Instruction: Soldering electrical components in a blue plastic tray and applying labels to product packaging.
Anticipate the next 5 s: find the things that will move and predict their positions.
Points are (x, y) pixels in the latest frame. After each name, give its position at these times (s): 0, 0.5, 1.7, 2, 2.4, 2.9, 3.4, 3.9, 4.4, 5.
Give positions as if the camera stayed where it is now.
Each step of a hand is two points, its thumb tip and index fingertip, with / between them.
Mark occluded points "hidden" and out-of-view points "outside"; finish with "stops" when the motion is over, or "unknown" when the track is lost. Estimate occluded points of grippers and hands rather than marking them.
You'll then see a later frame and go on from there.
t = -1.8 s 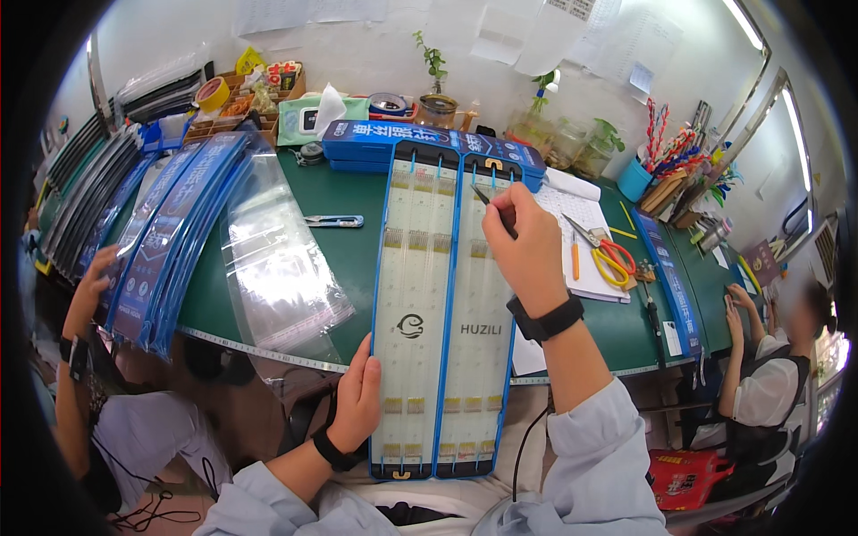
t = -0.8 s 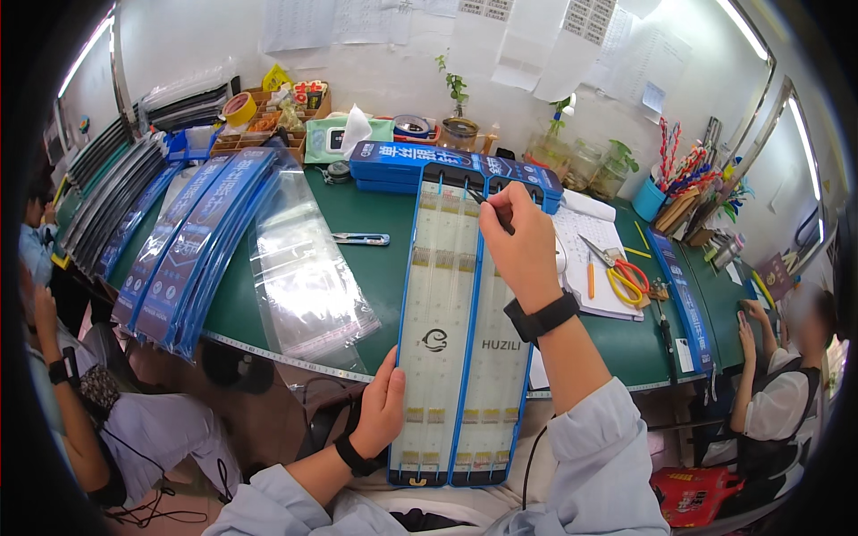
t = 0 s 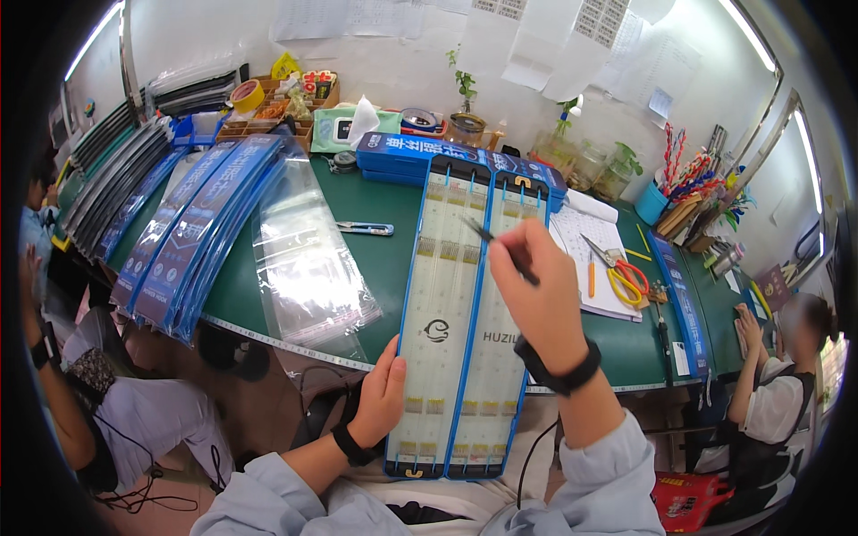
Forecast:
blue hinged plastic tray: (469, 322) (470, 323) (448, 309) (451, 309) (447, 309) (448, 313) (454, 313) stops
black tweezers: (501, 251) (468, 224) (524, 481) (520, 479) (512, 465) (529, 459) (528, 379) (557, 332) (509, 450) (510, 383)
left hand: (401, 361)/(403, 335) (404, 364)/(405, 337) (381, 323)/(381, 303) (384, 318)/(384, 299) (386, 312)/(384, 291) stops
right hand: (498, 247)/(507, 250) (463, 223)/(472, 225) (521, 494)/(531, 486) (516, 484)/(522, 476) (509, 473)/(514, 465) (518, 451)/(523, 441) (520, 378)/(524, 378) (532, 328)/(539, 331) (497, 450)/(504, 446) (498, 384)/(500, 380)

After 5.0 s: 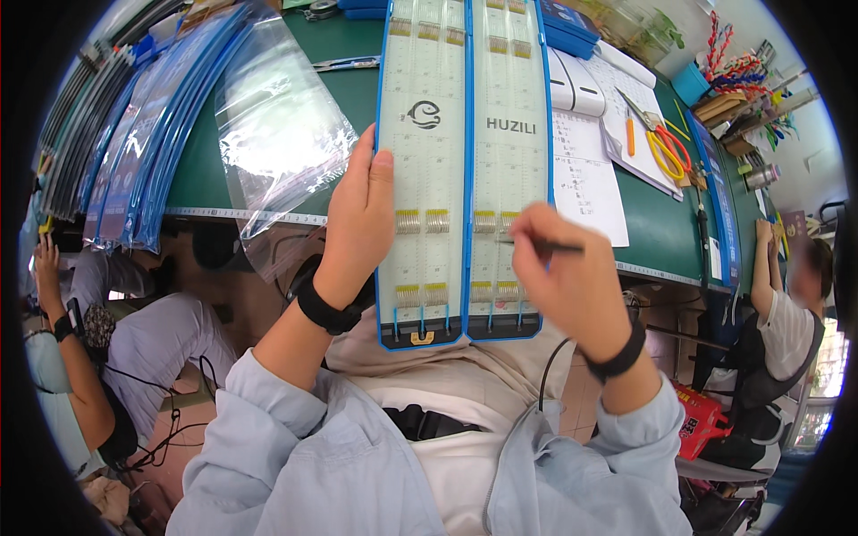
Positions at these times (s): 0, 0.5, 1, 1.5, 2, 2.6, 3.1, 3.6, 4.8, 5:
black tweezers: (542, 245) (549, 294) (492, 353) (549, 166) (463, 355) (499, 122) (433, 350) (446, 220) (638, 173) (638, 173)
right hand: (526, 245)/(529, 240) (513, 266)/(516, 261) (474, 340)/(483, 329) (515, 156)/(529, 159) (440, 344)/(456, 332) (466, 123)/(471, 126) (408, 337)/(420, 326) (415, 216)/(427, 219) (618, 218)/(617, 184) (576, 253)/(568, 221)

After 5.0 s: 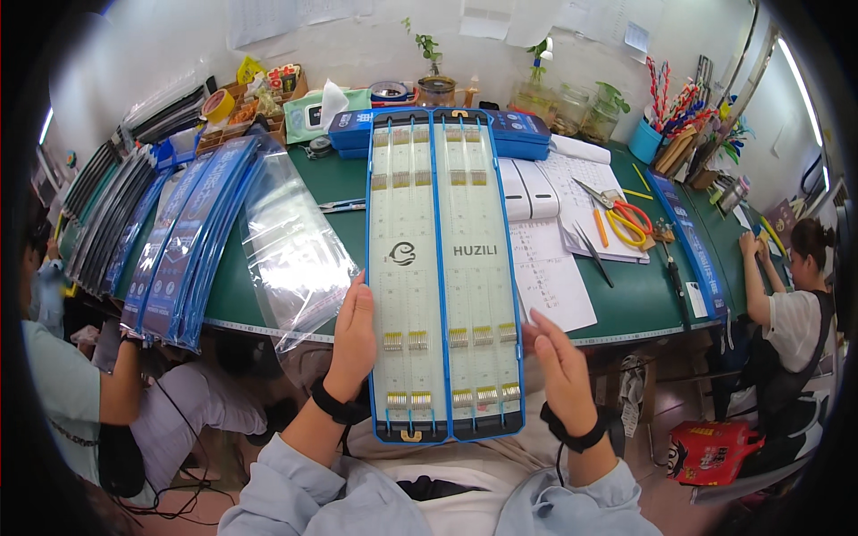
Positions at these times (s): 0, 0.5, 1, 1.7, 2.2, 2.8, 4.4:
blue hinged plastic tray: (441, 271) (433, 278) (452, 275) (487, 255) (503, 250) (480, 258) (497, 270)
left hand: (364, 289)/(373, 273) (361, 285)/(386, 275) (363, 250)/(418, 250) (378, 213)/(442, 222) (400, 203)/(460, 213) (426, 294)/(453, 266) (403, 282)/(463, 281)
right hand: (541, 340)/(533, 316) (530, 360)/(500, 340) (609, 319)/(544, 297) (662, 293)/(587, 269) (661, 295)/(597, 269) (524, 408)/(530, 316) (591, 387)/(538, 340)

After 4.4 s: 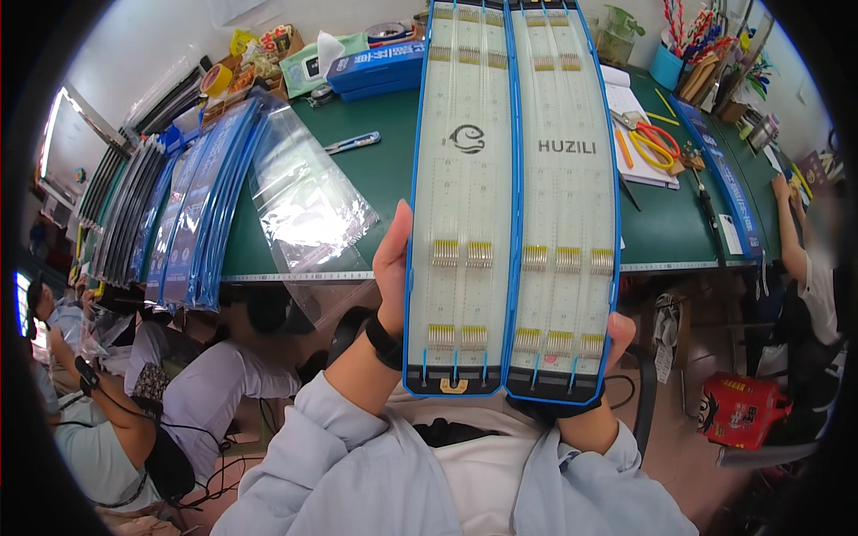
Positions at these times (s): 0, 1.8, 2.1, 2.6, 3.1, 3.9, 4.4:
blue hinged plastic tray: (515, 194) (472, 195) stops
small white printed label: outside outside outside outside outside outside (304, 333)
left hand: (403, 206)/(469, 200) outside outside outside outside outside (368, 292)/(380, 280)
right hand: (618, 318)/(558, 264) outside outside outside outside outside (588, 303)/(591, 307)

